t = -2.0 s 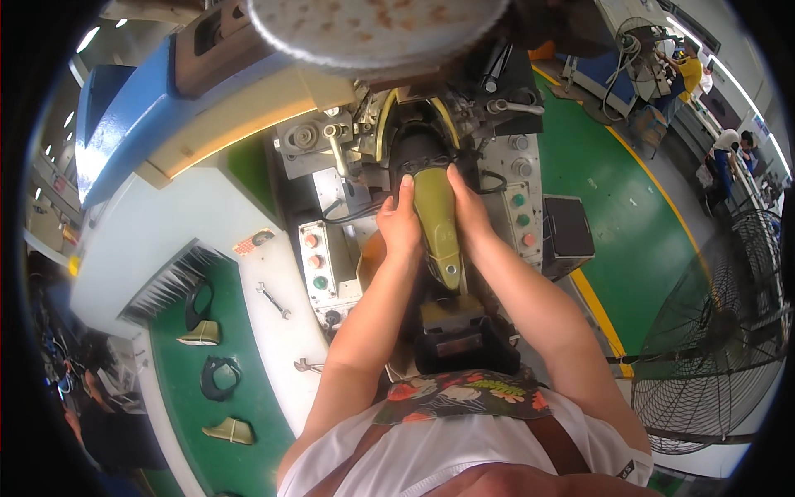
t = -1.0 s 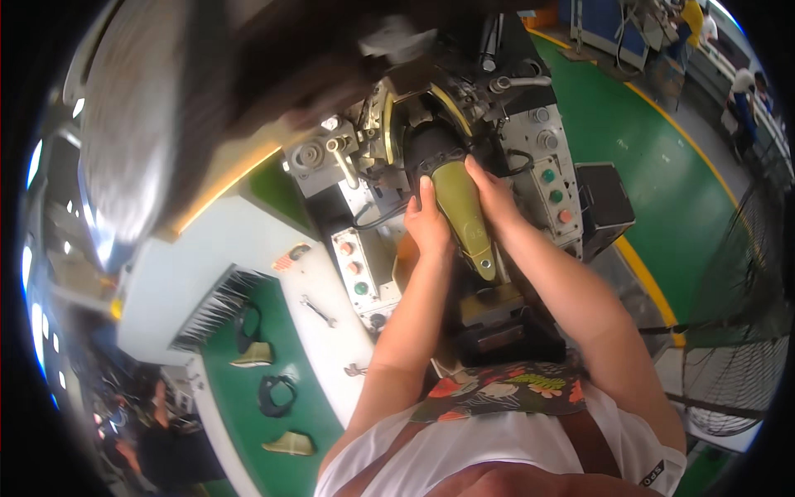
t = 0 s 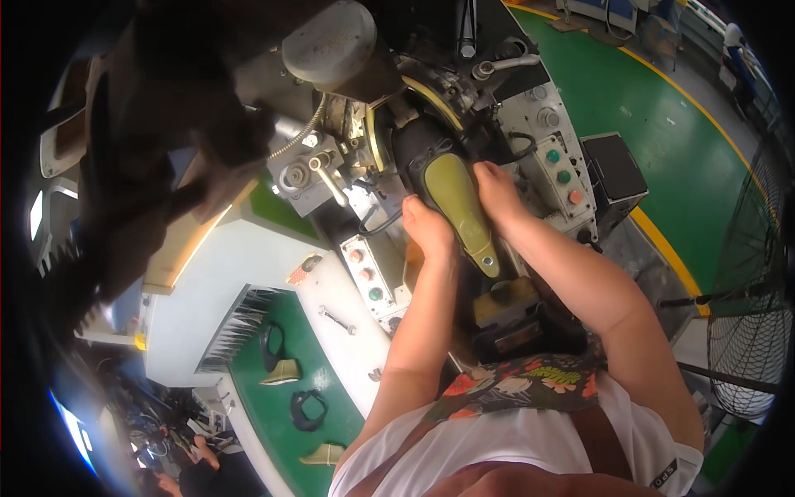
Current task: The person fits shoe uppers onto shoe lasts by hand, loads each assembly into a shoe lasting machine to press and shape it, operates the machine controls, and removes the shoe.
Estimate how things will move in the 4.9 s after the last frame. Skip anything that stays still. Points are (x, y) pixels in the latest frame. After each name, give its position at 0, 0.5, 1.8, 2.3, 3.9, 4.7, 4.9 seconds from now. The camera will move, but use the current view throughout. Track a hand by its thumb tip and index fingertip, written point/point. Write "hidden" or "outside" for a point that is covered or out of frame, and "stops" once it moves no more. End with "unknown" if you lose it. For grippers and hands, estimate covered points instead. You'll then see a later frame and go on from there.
green last with black shoe upper: hidden hidden hidden hidden (387, 469) outside outside
left hand: (412, 196)/(428, 198) (413, 196)/(428, 201) (412, 246)/(416, 247) (498, 331)/(495, 319) (422, 475)/(419, 469) (444, 480)/(446, 485) (425, 488)/(430, 489)
right hand: (475, 164)/(464, 171) (477, 160)/(464, 170) (493, 182)/(487, 184) (506, 262)/(508, 259) (427, 411)/(429, 409) (369, 435)/(357, 432) (368, 428)/(360, 427)

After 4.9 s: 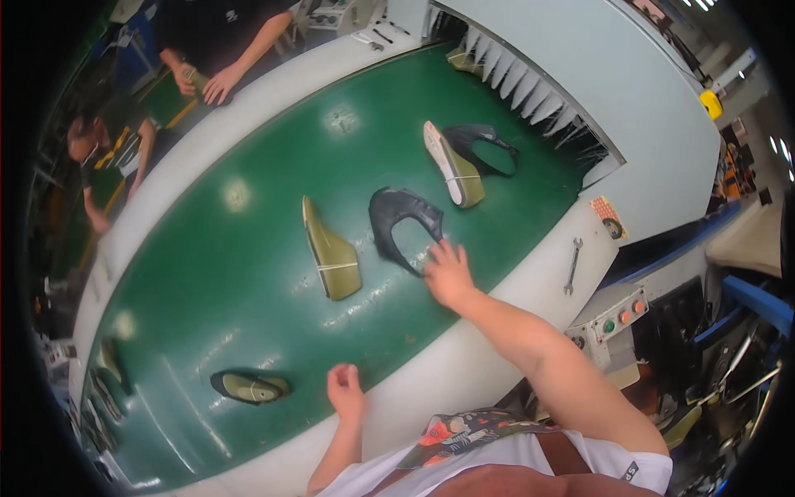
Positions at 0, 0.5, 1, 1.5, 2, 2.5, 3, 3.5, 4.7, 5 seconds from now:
olive green shoe last: (330, 255) (323, 253) (350, 325) (418, 320) (598, 434) (587, 450) (565, 421) (548, 424) (568, 459) (562, 453)
black slingback shoe upper: (405, 229) (450, 332) (467, 360) (526, 450) (614, 403) (595, 427) (573, 395) (584, 395) (629, 447) (624, 434)
left hand: (351, 364)/(345, 363) (319, 200)/(309, 201) (336, 285)/(318, 263) (416, 291)/(401, 265) (630, 388)/(639, 370) (618, 416)/(630, 387) (576, 341)/(576, 337) (584, 348)/(578, 346) (657, 413)/(650, 412) (653, 404)/(646, 406)
right hand: (428, 281)/(426, 267) (451, 384)/(453, 380) (456, 394)/(457, 384) (556, 462)/(536, 453) (610, 448)/(605, 440) (597, 456)/(592, 448) (588, 461)/(587, 442) (575, 461)/(574, 435) (621, 454)/(625, 434) (647, 485)/(651, 477)

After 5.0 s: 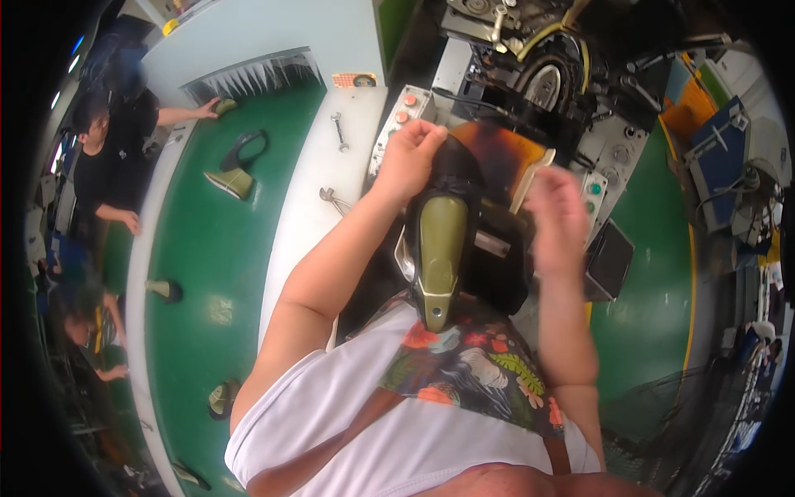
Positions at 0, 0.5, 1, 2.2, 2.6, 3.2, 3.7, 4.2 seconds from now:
olive green shoe last: (440, 256) (438, 257) hidden hidden (417, 203) (448, 254) (556, 306) (555, 303)
black slingback shoe upper: (451, 179) (454, 181) hidden hidden (429, 177) (469, 179) (554, 245) (556, 242)
left hand: (444, 128)/(444, 138) (445, 129)/(444, 137) (426, 134)/(427, 141) (418, 126)/(420, 132) (413, 142)/(416, 147) (457, 123)/(459, 132) (565, 193)/(576, 186) (558, 195)/(571, 187)
right hand: (532, 184)/(534, 175) (659, 351)/(650, 328) (626, 381)/(612, 355) (611, 368)/(554, 313) (438, 395)/(434, 330) (469, 212)/(476, 188) (573, 221)/(540, 198) (579, 233)/(542, 205)

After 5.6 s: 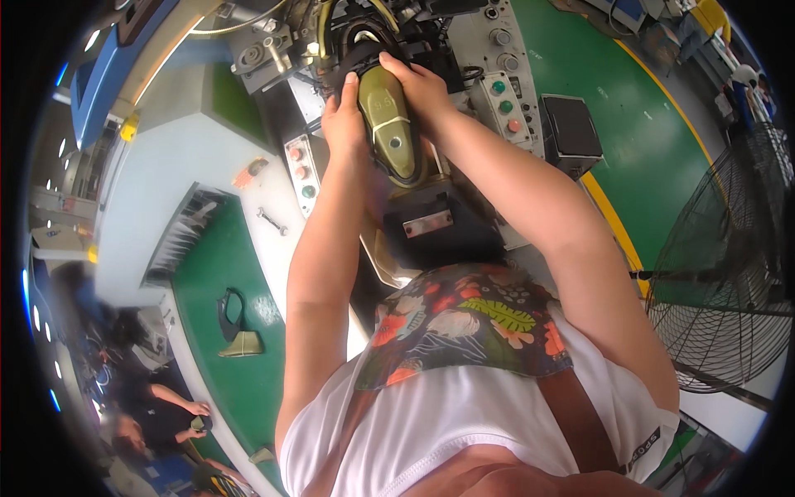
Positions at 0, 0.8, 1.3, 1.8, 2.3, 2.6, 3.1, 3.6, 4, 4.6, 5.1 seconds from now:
olive green shoe last: (388, 122) (395, 134) (393, 133) (388, 103) (371, 89) (366, 89) (363, 88) (381, 89) (381, 90) stops
black slingback shoe upper: (364, 60) (381, 70) (370, 66) (363, 42) (354, 31) (351, 33) (351, 30) (365, 34) stops
left hand: (351, 75)/(354, 83) (348, 94)/(354, 99) (355, 101)/(363, 102) (351, 82)/(358, 93) (345, 66)/(352, 76) (345, 64)/(353, 72) (342, 63)/(353, 72) (345, 83)/(356, 85) stops
right hand: (384, 58)/(386, 70) (377, 80)/(383, 81) (401, 82)/(400, 79) (400, 48)/(403, 59) (393, 34)/(397, 54) (389, 32)/(396, 54) (387, 31)/(394, 55) (394, 52)/(395, 79) (396, 51)/(397, 77) (407, 52)/(401, 75) (414, 63)/(407, 77)

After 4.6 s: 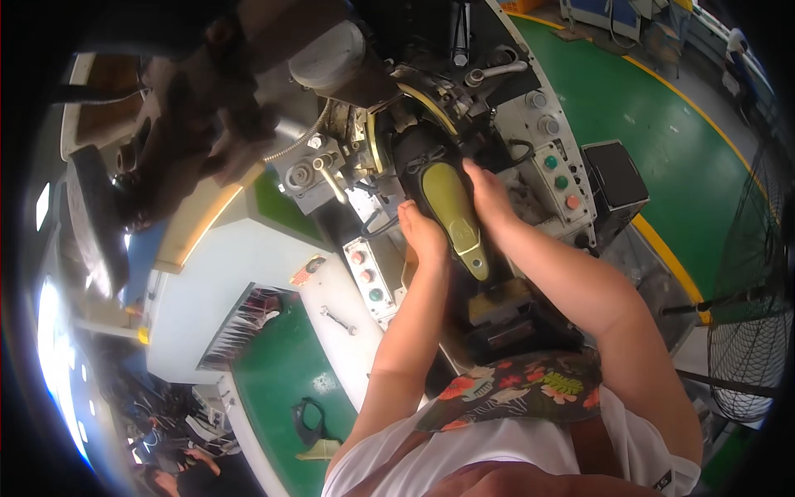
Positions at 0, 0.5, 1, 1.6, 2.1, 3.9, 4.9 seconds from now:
left hand: (409, 200)/(421, 197) (407, 197)/(420, 197) (408, 197)/(423, 197) (402, 204)/(422, 192) (412, 247)/(426, 254) (448, 313)/(411, 303) (503, 335)/(491, 317)
right hand: (465, 158)/(461, 180) (470, 166)/(466, 180) (472, 169)/(462, 179) (463, 178)/(453, 182) (489, 188)/(485, 189) (550, 216)/(563, 190) (504, 260)/(507, 250)

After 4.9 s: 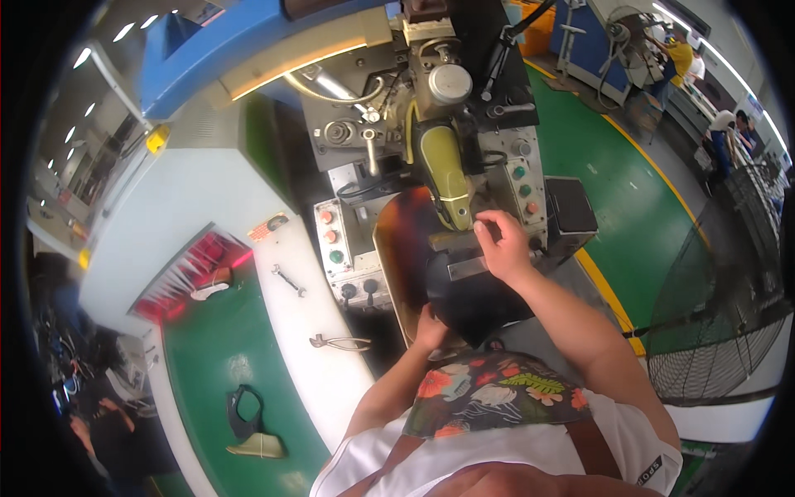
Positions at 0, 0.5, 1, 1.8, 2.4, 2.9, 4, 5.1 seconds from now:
green last with black shoe upper: hidden (405, 406) outside outside (262, 489) (262, 489) hidden hidden
olive green shoe last: (257, 446) (257, 446) (257, 446) (257, 446) (257, 446) (257, 446) (294, 435) (338, 357)
black slingback shoe upper: (245, 411) (245, 411) (245, 411) (249, 417) (274, 404) (264, 399) (326, 372) (436, 346)
left hand: (453, 317)/(442, 301) (365, 441)/(376, 422) outside (267, 418)/(263, 425) (298, 415)/(298, 418) (295, 403)/(292, 402) (275, 438)/(278, 423) (266, 361)/(260, 351)
right hand: (479, 226)/(482, 219) (473, 230)/(477, 223) (482, 224)/(484, 205) (340, 370)/(327, 348) (232, 415)/(186, 380) (308, 395)/(277, 375) (359, 404)/(344, 389) (430, 361)/(429, 347)

